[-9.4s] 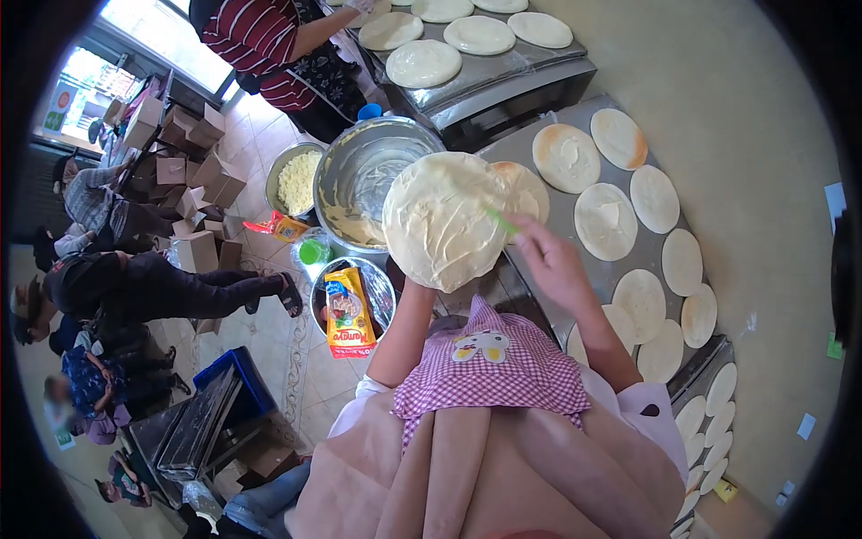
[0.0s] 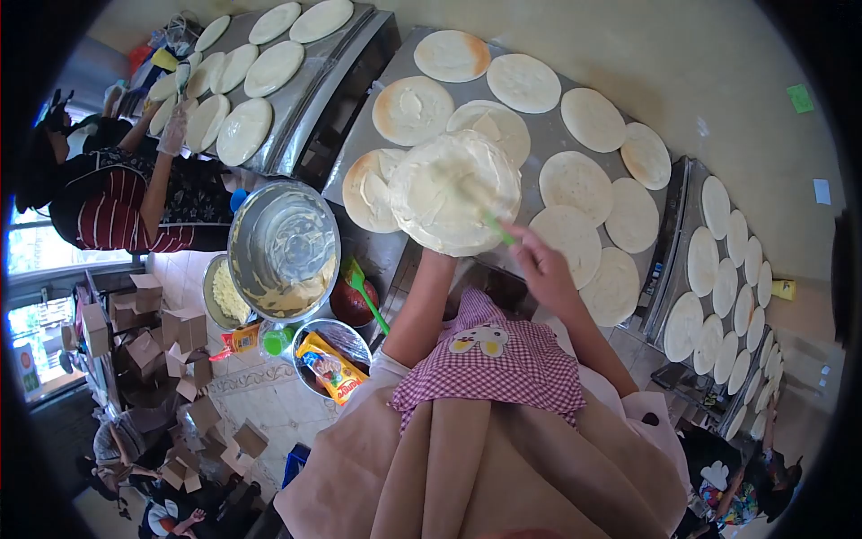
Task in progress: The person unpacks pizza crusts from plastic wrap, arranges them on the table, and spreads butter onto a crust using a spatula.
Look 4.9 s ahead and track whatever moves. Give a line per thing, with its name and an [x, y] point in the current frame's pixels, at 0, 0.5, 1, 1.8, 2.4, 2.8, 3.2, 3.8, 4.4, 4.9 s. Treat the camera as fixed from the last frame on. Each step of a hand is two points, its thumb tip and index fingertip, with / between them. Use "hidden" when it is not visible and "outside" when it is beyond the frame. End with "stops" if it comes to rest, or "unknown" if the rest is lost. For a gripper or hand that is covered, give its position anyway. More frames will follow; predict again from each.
round pizza crust coated with butter: hidden hidden [453, 166] hidden hidden hidden hidden hidden [427, 159] [447, 168]
green spatula: [485, 216] [524, 193] [504, 226] [544, 197] [532, 169] [537, 150] [512, 224] [535, 189] [493, 245] [562, 154]
right hand: [510, 250]/[502, 224] [544, 232]/[537, 210] [537, 260]/[528, 234] [564, 236]/[563, 213] [556, 212]/[549, 196] [561, 181]/[557, 164] [545, 251]/[524, 251] [559, 243]/[559, 218] [532, 273]/[526, 250] [574, 194]/[575, 176]

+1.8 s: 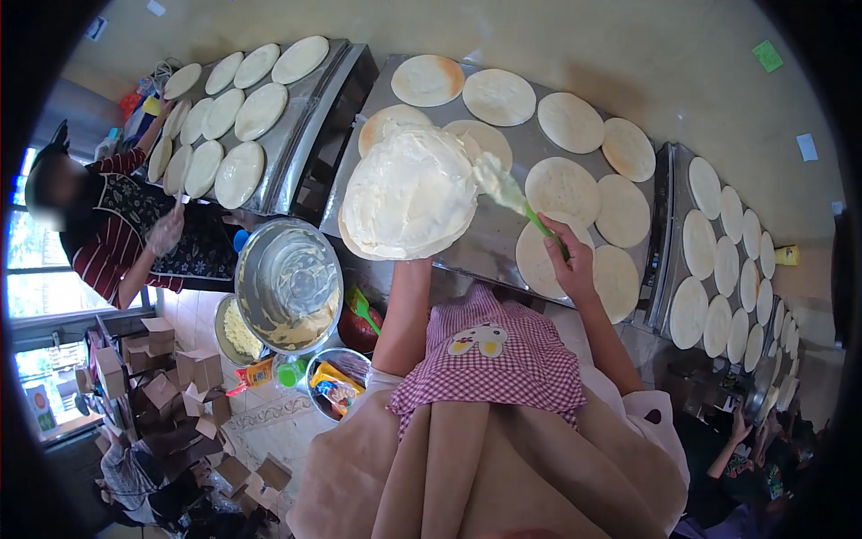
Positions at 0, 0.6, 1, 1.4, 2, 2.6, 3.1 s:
round pizza crust coated with butter: hidden hidden hidden hidden hidden [411, 185] [432, 191]
green spatula: [523, 206] [508, 181] [510, 163] [494, 237] [511, 200] [478, 259] [536, 162]
right hand: [547, 241]/[543, 219] [537, 219]/[529, 205] [538, 188]/[532, 173] [528, 258]/[508, 260] [541, 248]/[538, 224] [519, 281]/[509, 260] [553, 199]/[552, 182]

